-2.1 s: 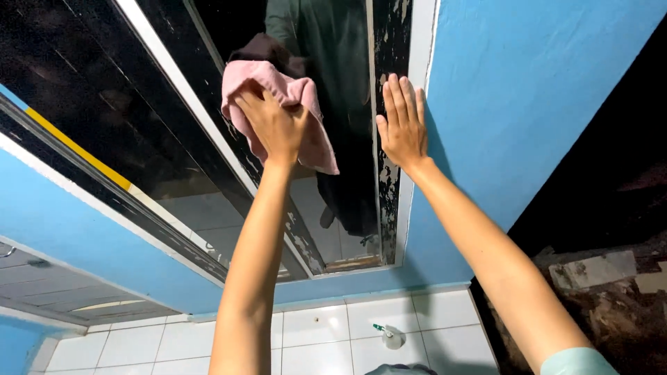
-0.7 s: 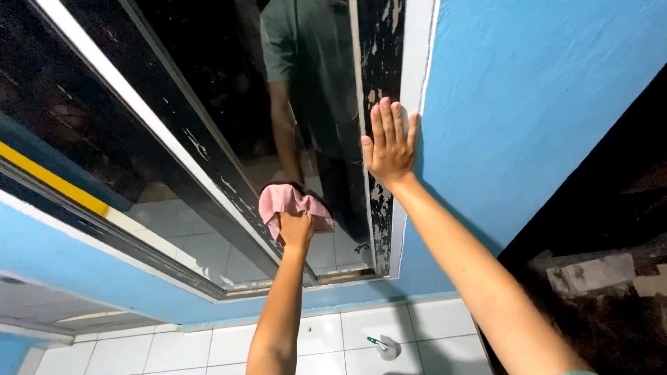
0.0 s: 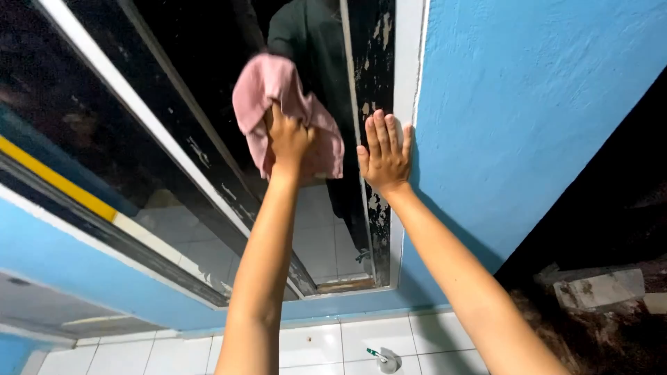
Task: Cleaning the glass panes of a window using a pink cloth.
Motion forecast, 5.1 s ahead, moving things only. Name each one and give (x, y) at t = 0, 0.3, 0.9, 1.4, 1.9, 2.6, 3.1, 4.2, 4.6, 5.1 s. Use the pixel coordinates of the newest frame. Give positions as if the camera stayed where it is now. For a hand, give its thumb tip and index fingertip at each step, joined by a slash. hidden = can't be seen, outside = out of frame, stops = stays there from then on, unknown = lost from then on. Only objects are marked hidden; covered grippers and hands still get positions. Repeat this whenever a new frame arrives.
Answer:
pink cloth: (286, 115) (302, 155) (307, 138) (325, 135) (340, 213) (317, 119) (319, 199) (280, 142) (293, 185) (302, 219)
left hand: (309, 123)/(301, 115) (324, 155)/(318, 143) (327, 144)/(326, 143) (346, 138)/(346, 114) (352, 202)/(352, 187) (338, 126)/(335, 102) (337, 196)/(337, 178) (297, 139)/(291, 119) (305, 178)/(296, 162) (316, 212)/(305, 199)
right hand: (362, 144)/(371, 116) (363, 143)/(371, 116) (363, 142)/(371, 115) (377, 139)/(372, 117) (375, 141)/(373, 119) (375, 142)/(377, 118) (373, 146)/(376, 120) (375, 146)/(377, 120) (375, 158)/(388, 134) (373, 160)/(386, 136)

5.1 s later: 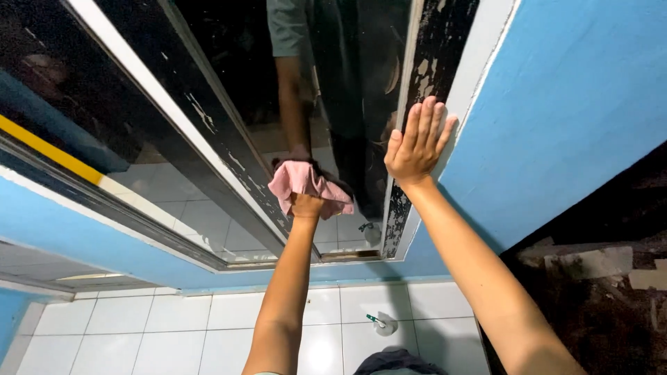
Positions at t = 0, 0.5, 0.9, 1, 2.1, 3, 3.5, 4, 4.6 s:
pink cloth: (307, 189) (279, 157) (264, 139) (271, 154) (304, 173) (315, 178) (324, 219) (328, 111) (342, 162)
left hand: (322, 182)/(310, 167) (302, 159)/(297, 146) (284, 129)/(269, 114) (293, 134)/(278, 119) (321, 171)/(319, 152) (331, 174)/(326, 155) (340, 218)/(336, 220) (348, 114)/(339, 95) (367, 123)/(363, 106)

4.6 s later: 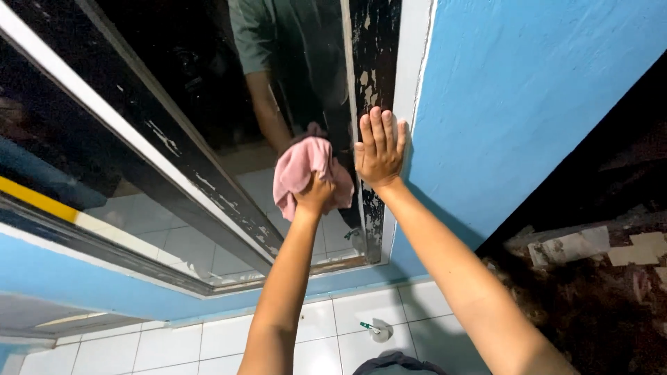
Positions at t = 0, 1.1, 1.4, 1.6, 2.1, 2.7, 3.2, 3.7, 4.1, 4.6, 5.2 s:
pink cloth: (311, 175) (316, 140) (322, 144) (331, 187) (328, 205) (295, 133) (304, 198) (268, 146) (285, 184) (299, 216) (296, 263)
left hand: (330, 135)/(324, 120) (341, 144)/(334, 123) (354, 150)/(347, 128) (353, 190)/(349, 172) (347, 213)/(346, 196) (315, 126)/(306, 101) (319, 194)/(310, 176) (283, 151)/(279, 131) (301, 183)/(298, 164) (317, 227)/(318, 210) (297, 259)/(299, 257)
right hand: (361, 140)/(365, 115) (367, 140)/(373, 117) (362, 144)/(374, 117) (366, 143)/(373, 118) (365, 142)/(373, 117) (368, 142)/(377, 117) (367, 144)/(375, 118) (370, 140)/(378, 114) (368, 157)/(380, 135) stops

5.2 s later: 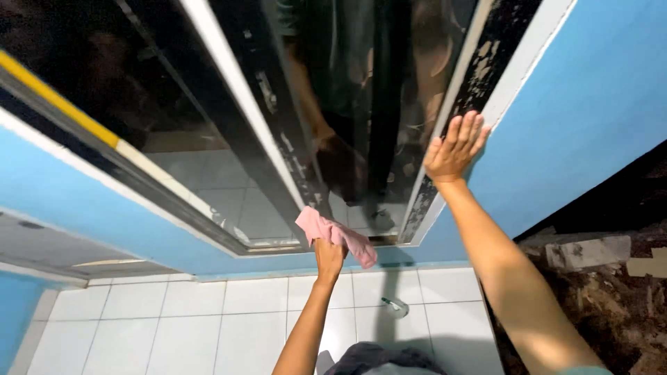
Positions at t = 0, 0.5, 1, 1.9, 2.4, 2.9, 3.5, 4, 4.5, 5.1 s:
pink cloth: (336, 233) (291, 256) (295, 282) (323, 290) (306, 281) (334, 241) (344, 143) (348, 141) (350, 203) (371, 127)
left hand: (339, 230)/(339, 228) (271, 241)/(295, 234) (261, 257)/(289, 254) (312, 295)/(324, 295) (312, 264)/(323, 256) (355, 246)/(348, 231) (377, 148)/(368, 135) (369, 124)/(359, 108) (366, 206)/(366, 192) (387, 187)/(379, 171)
right hand: (439, 138)/(460, 117) (413, 184)/(427, 167) (328, 259)/(322, 258) (310, 294)/(313, 283) (312, 324)/(317, 315) (432, 221)/(435, 210) (460, 133)/(481, 107) (458, 131)/(485, 108) (457, 127)/(485, 103) (457, 132)/(481, 110)

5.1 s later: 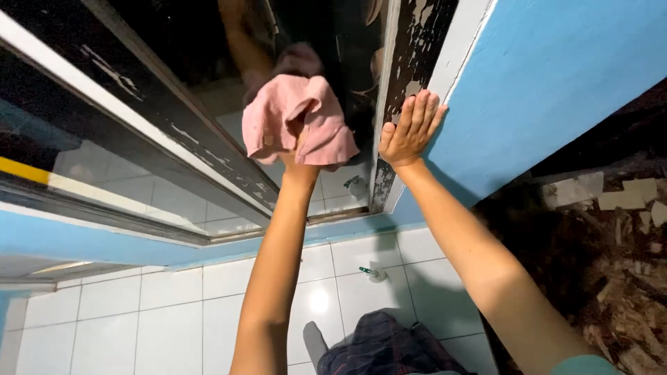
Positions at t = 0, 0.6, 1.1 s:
pink cloth: (298, 122) (324, 187) (325, 146)
left hand: (326, 188)/(315, 171) (342, 199)/(335, 188) (346, 158)/(342, 147)

